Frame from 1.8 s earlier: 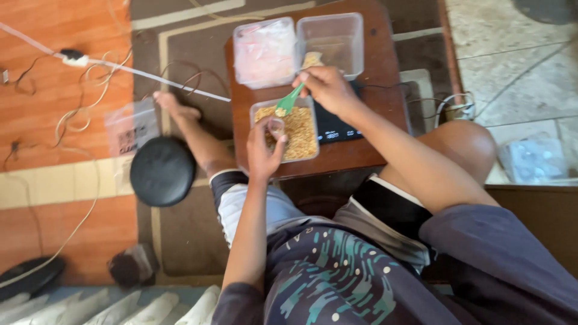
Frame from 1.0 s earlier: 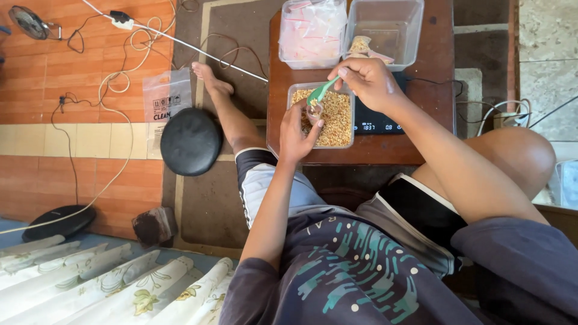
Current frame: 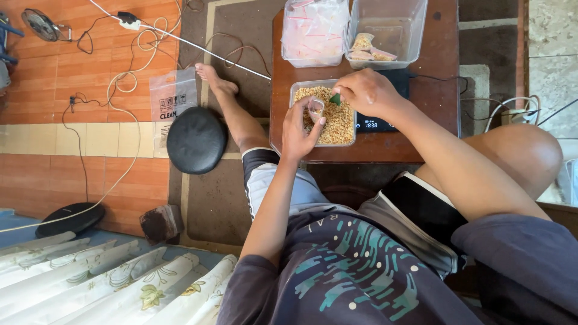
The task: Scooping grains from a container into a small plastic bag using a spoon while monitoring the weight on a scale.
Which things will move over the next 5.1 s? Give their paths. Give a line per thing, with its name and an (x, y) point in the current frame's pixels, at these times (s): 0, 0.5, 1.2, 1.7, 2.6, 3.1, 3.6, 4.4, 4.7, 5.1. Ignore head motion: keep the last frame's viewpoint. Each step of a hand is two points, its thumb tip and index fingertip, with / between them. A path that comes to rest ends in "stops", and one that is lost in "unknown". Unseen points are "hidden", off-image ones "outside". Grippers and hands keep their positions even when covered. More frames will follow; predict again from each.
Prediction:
green plastic spoon: (336, 98) (342, 84) (319, 89) (337, 81) (340, 95) (331, 81) (310, 111) (315, 115) stops
right hand: (339, 89)/(338, 94) (358, 54)/(347, 69) (340, 67)/(329, 75) (346, 68)/(339, 73) (345, 80)/(344, 90) (353, 56)/(340, 64) (322, 104)/(318, 113) (318, 110)/(317, 113) (317, 111)/(313, 114) (321, 101)/(314, 104)

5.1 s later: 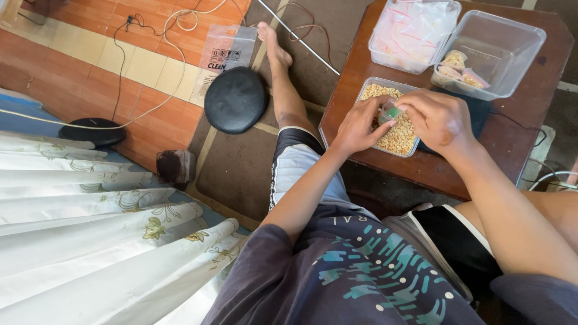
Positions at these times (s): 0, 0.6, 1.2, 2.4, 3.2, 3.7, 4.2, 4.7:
green plastic spoon: (392, 113) (393, 111) (393, 113) (417, 94) (413, 109) (418, 101) (416, 106) (421, 96)
right hand: (402, 104)/(394, 104) (402, 103)/(394, 104) (399, 105)/(393, 103) (447, 76)/(438, 78) (419, 99)/(426, 95) (431, 86)/(433, 84) (426, 94)/(429, 92) (438, 77)/(442, 83)

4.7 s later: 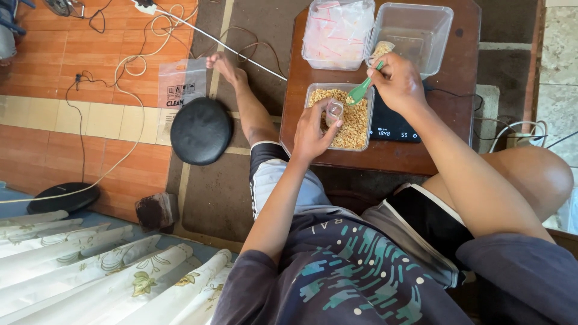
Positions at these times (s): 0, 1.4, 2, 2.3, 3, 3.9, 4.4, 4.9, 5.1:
green plastic spoon: (360, 90) (353, 100) (358, 89) (351, 85) (361, 95) (355, 85) (341, 95) (359, 98) (355, 101)
right hand: (370, 70)/(375, 74) (356, 88)/(361, 87) (365, 72)/(369, 68) (363, 66)/(367, 69) (365, 84)/(367, 79) (367, 66)/(366, 64) (351, 81)/(350, 77) (362, 88)/(363, 81) (358, 90)/(362, 86)

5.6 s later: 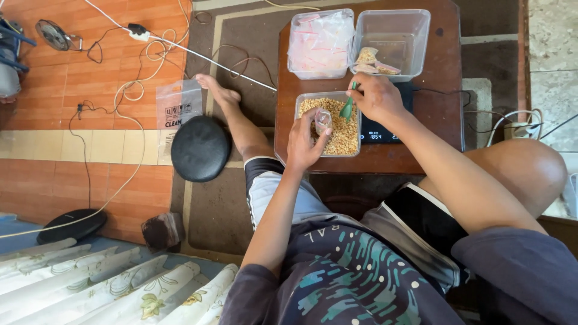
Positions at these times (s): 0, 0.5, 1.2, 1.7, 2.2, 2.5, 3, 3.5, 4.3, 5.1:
green plastic spoon: (348, 107) (346, 90) (332, 99) (345, 82) (346, 105) (345, 106) (343, 94) (328, 104) (346, 109) (347, 102)
right hand: (352, 92)/(354, 90) (356, 73)/(355, 71) (340, 85)/(340, 81) (355, 68)/(356, 65) (351, 93)/(354, 92) (350, 94)/(352, 92) (352, 77)/(352, 75) (335, 91)/(334, 88) (349, 95)/(353, 94) (354, 86)/(355, 84)

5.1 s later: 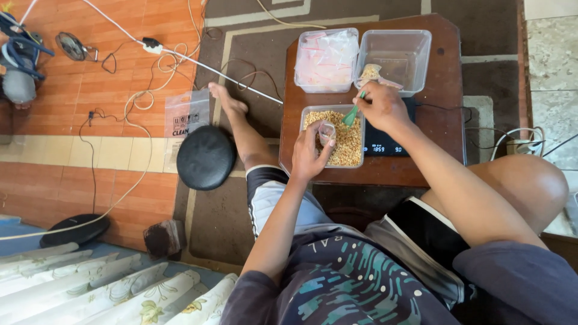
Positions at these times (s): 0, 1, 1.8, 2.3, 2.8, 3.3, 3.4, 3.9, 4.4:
green plastic spoon: (351, 115) (337, 111) (335, 114) (332, 115) (352, 109) (349, 119) (350, 118) (347, 108) (338, 112)
right hand: (358, 100)/(359, 98) (347, 97)/(347, 95) (341, 99)/(341, 97) (338, 102)/(338, 98) (358, 95)/(360, 94) (354, 106)/(357, 107) (353, 107)/(357, 106) (360, 91)/(359, 91) (348, 98)/(348, 95)

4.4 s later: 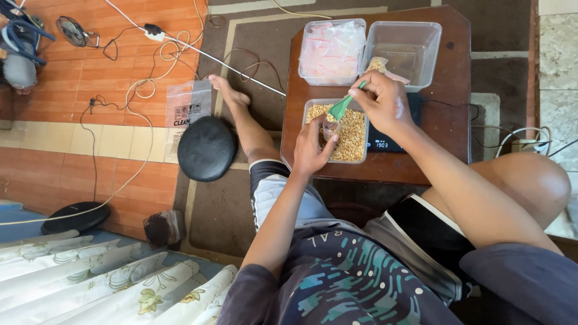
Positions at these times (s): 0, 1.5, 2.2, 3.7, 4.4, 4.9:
green plastic spoon: (342, 106) (352, 115) (338, 108) (353, 102) (338, 109) (357, 111)
right hand: (353, 92)/(354, 89) (358, 103)/(362, 101) (348, 94)/(349, 90) (365, 85)/(363, 85) (349, 94)/(349, 92) (361, 101)/(362, 97)

